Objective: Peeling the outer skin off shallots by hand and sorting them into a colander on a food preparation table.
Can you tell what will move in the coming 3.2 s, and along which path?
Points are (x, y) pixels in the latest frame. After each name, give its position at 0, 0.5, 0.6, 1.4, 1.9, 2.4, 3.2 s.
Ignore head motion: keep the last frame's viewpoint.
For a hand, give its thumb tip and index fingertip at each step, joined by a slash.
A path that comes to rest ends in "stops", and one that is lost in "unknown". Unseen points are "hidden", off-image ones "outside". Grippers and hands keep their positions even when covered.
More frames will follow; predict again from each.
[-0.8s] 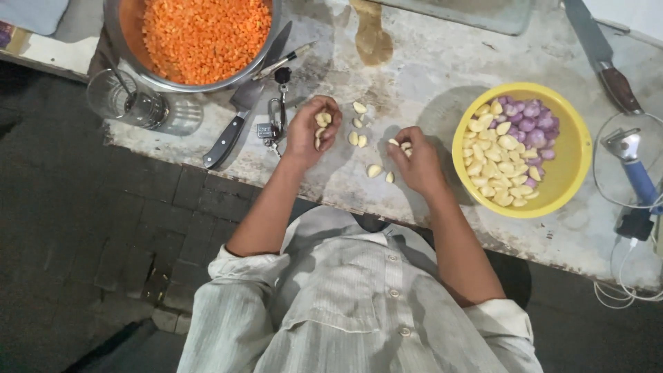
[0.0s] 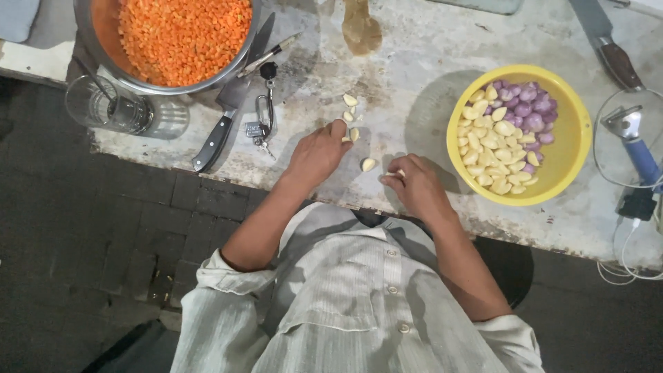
handful of peeled garlic cloves: (322, 118) (328, 117) (330, 117) (318, 108) (394, 125) hidden hidden
handful of peeled garlic cloves: (401, 173) (406, 176) (398, 165) (407, 164) (515, 180) (543, 165) hidden
left hand: (350, 144)/(339, 138) (320, 104)/(325, 123) (342, 114)/(343, 112) (322, 91)/(323, 88) (405, 94)/(407, 112) (550, 137)/(541, 142) (343, 106)/(354, 97)
right hand: (385, 180)/(390, 169) (404, 158)/(390, 156) (377, 167)/(374, 154) (391, 164)/(391, 167) (497, 175)/(497, 173) (556, 164)/(538, 151) (370, 166)/(371, 149)

